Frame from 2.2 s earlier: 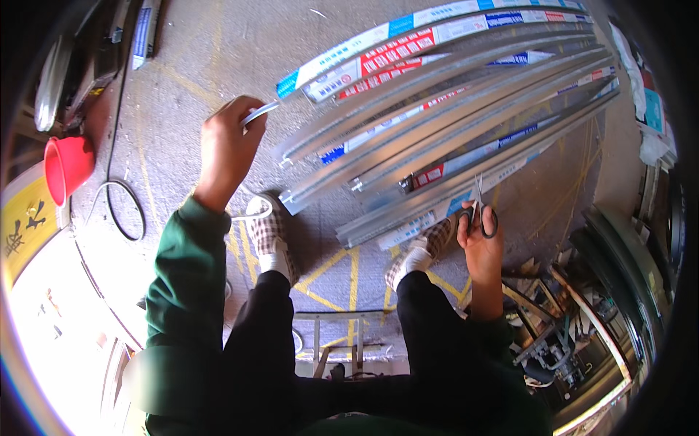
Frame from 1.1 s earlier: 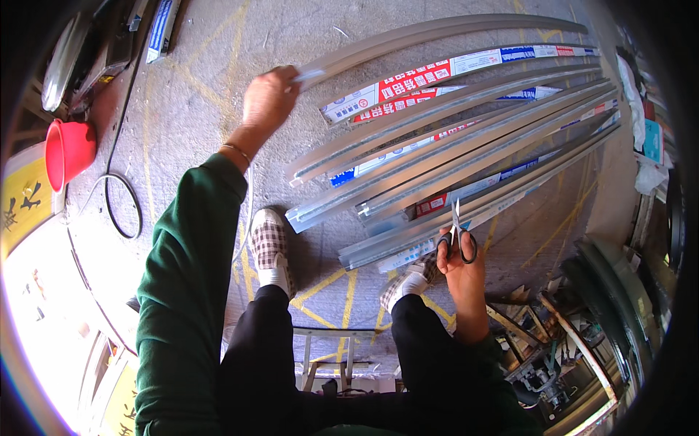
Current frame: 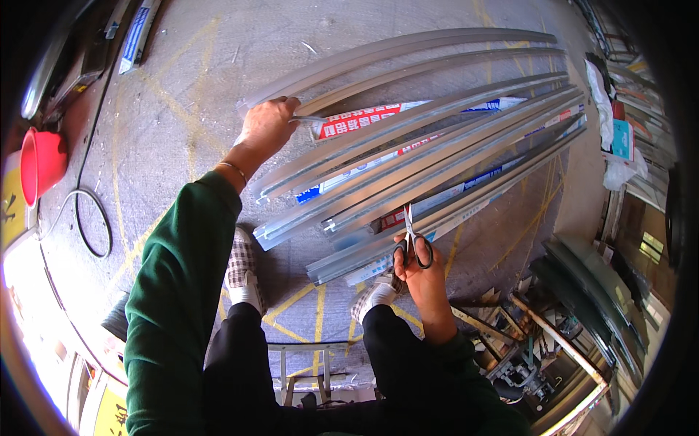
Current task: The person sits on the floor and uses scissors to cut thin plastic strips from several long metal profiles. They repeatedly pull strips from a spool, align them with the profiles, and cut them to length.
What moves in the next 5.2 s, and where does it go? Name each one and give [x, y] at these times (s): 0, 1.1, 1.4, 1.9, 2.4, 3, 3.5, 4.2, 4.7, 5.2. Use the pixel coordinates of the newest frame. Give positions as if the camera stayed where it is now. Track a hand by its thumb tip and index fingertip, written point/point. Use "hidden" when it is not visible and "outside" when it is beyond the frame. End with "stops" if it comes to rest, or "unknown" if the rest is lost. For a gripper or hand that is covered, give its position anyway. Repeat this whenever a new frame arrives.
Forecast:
black-handled scissors: [412, 240] [407, 234] [406, 232] [405, 230] [405, 230] [401, 227] stops
thin grey plastic seal strip: [304, 119] [239, 114] [239, 115] [238, 115] [237, 115] [239, 116] [241, 112] stops
narrow metal profile with red-blue film: [431, 65] [403, 74] stops
left hand: [294, 124]/[295, 105] [235, 118]/[235, 121] [233, 119]/[234, 120] [233, 120]/[235, 121] [233, 119]/[235, 121] [232, 118]/[234, 118] [240, 116]/[236, 117] stops

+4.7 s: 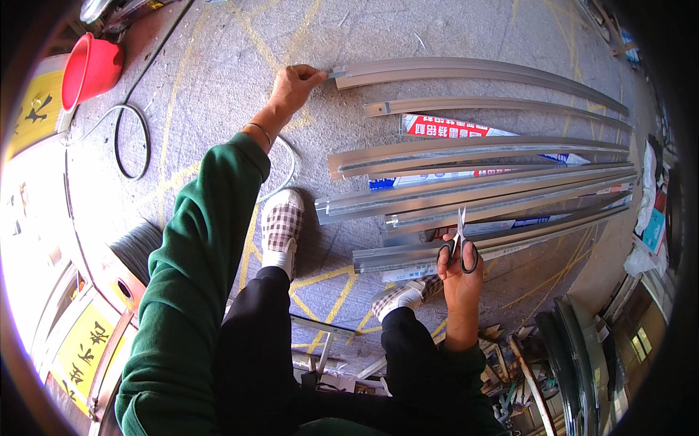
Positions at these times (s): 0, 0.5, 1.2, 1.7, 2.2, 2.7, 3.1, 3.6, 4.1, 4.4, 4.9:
left hand: [328, 74]/[323, 78] [330, 76]/[325, 77] [334, 76]/[330, 81] [333, 74]/[331, 77] stops

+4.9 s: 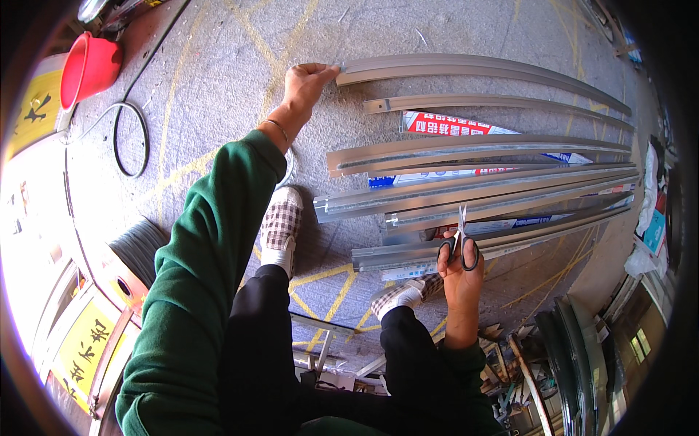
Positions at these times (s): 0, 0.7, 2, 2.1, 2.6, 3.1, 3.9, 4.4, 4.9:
black-handled scissors: [460, 240] [395, 101] [476, 78] [460, 76] [380, 81] [501, 82] [422, 80] [413, 82] [413, 86]
thin grey plastic seal strip: [340, 69] [345, 69] [328, 75] [326, 77] [331, 75] [327, 76] [335, 72] [332, 74] [325, 77]
left hand: [339, 69]/[335, 74] [341, 67]/[337, 69] [320, 78]/[318, 86] [319, 82]/[316, 86] [327, 80]/[324, 80] [323, 80]/[319, 88] [326, 78]/[319, 87] [322, 79]/[318, 86] [316, 78]/[311, 86]
right hand: [475, 241]/[450, 235] [395, 92]/[385, 108] [471, 64]/[470, 76] [452, 63]/[449, 76] [378, 68]/[375, 87] [488, 64]/[487, 78] [423, 73]/[419, 86] [418, 73]/[411, 89] [411, 74]/[408, 87]

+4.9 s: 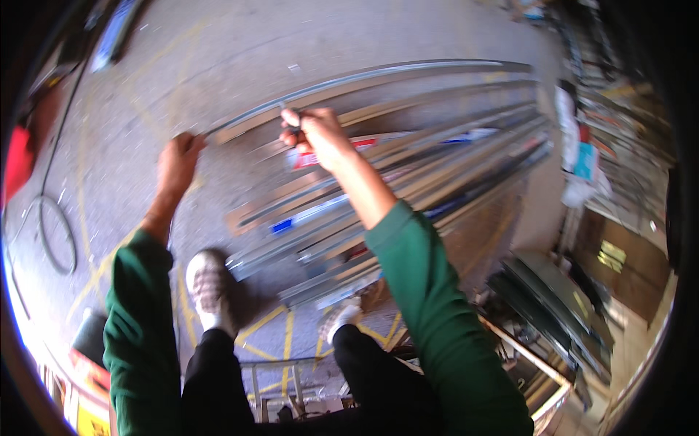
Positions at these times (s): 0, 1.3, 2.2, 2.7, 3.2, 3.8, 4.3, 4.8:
black-handled scissors: [292, 122] [302, 120] [378, 89] [336, 95] [237, 144] [237, 143] [373, 187] [390, 290]
thin grey plastic seal strip: [210, 133] [208, 133] [210, 133] [217, 132] [220, 127] [217, 126] [167, 146] [258, 197]
left hand: [202, 137]/[199, 146] [199, 135]/[200, 146] [200, 137]/[200, 146] [212, 136]/[210, 140] [216, 125]/[223, 131] [215, 125]/[222, 133] [178, 151]/[178, 159] [256, 198]/[256, 189]
right hand: [286, 111]/[287, 124] [297, 108]/[296, 123] [372, 76]/[372, 87] [337, 84]/[328, 101] [239, 131]/[234, 156] [239, 125]/[229, 146] [380, 178]/[357, 185] [400, 290]/[384, 284]

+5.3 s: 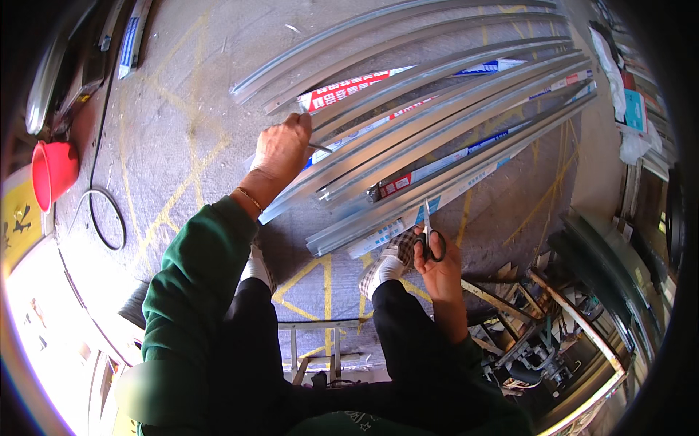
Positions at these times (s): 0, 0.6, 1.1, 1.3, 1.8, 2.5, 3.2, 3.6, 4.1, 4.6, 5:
black-handled scissors: [429, 237] [439, 239] [435, 235] [429, 235] [424, 237] [424, 233] [441, 264] [436, 247] stops
thin grey plastic seal strip: [317, 147] [276, 68] [296, 64] [224, 189] [265, 123] [288, 77] [312, 162] [305, 103] [317, 107] [330, 95] [337, 106]
narrow metal profile with red-blue film: [410, 38] [410, 38] [410, 38] [410, 38] [410, 38] [410, 38] [410, 38] [410, 38] [413, 35] [423, 36] [436, 47]
wide flanged metal profile: [413, 81] [406, 27] [400, 27] [416, 29] [420, 49] [424, 16] [400, 24] stops
left hand: [310, 145]/[303, 122] [268, 70]/[268, 46] [287, 65]/[286, 42] [285, 76]/[275, 55] [279, 119]/[259, 108] [297, 77]/[277, 68] [308, 161]/[313, 151] [295, 99]/[294, 89] [310, 99]/[308, 84] [311, 84]/[312, 71] [329, 114]/[324, 85]
right hand: [438, 236]/[422, 230] [450, 239]/[431, 234] [444, 234]/[428, 234] [437, 234]/[421, 234] [433, 235]/[416, 235] [432, 230]/[416, 231] [449, 262]/[434, 260] [446, 246]/[430, 243] [441, 242]/[424, 241] unknown

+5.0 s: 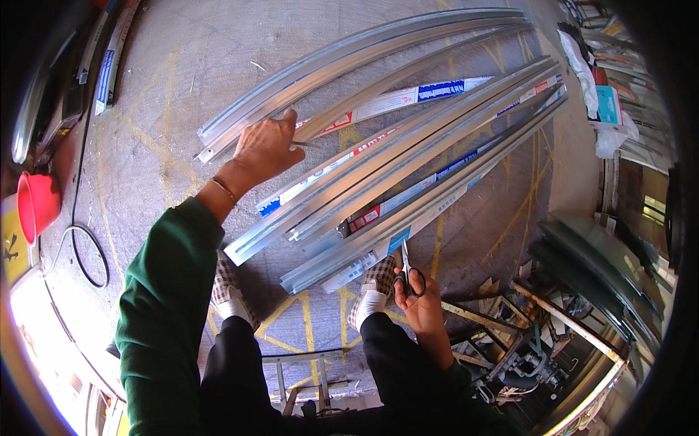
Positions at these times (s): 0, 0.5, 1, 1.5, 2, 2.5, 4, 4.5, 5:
black-handled scissors: [407, 272] [410, 265] [410, 263] [432, 201] [436, 189] [425, 176] [382, 241] stops
thin grey plastic seal strip: [301, 145] [318, 174] [335, 205] [327, 284] [320, 291] [310, 260] [185, 285] [183, 268] [183, 280]
narrow metal profile with red-blue film: [399, 75] [425, 99] [438, 114] [456, 144] [435, 174] [427, 156] [375, 179] stops
left hand: [294, 153]/[288, 125] [313, 191]/[305, 163] [332, 204]/[324, 185] [327, 267]/[319, 252] [321, 270]/[317, 261] [308, 241]/[302, 232] [240, 268]/[239, 263] [243, 264]/[240, 261] [244, 263]/[239, 260]
right hand: [418, 272]/[399, 270] [420, 265]/[402, 262] [420, 264]/[402, 261] [449, 198]/[428, 192] [430, 174]/[435, 181] [419, 163]/[421, 163] [380, 236]/[372, 232] stops

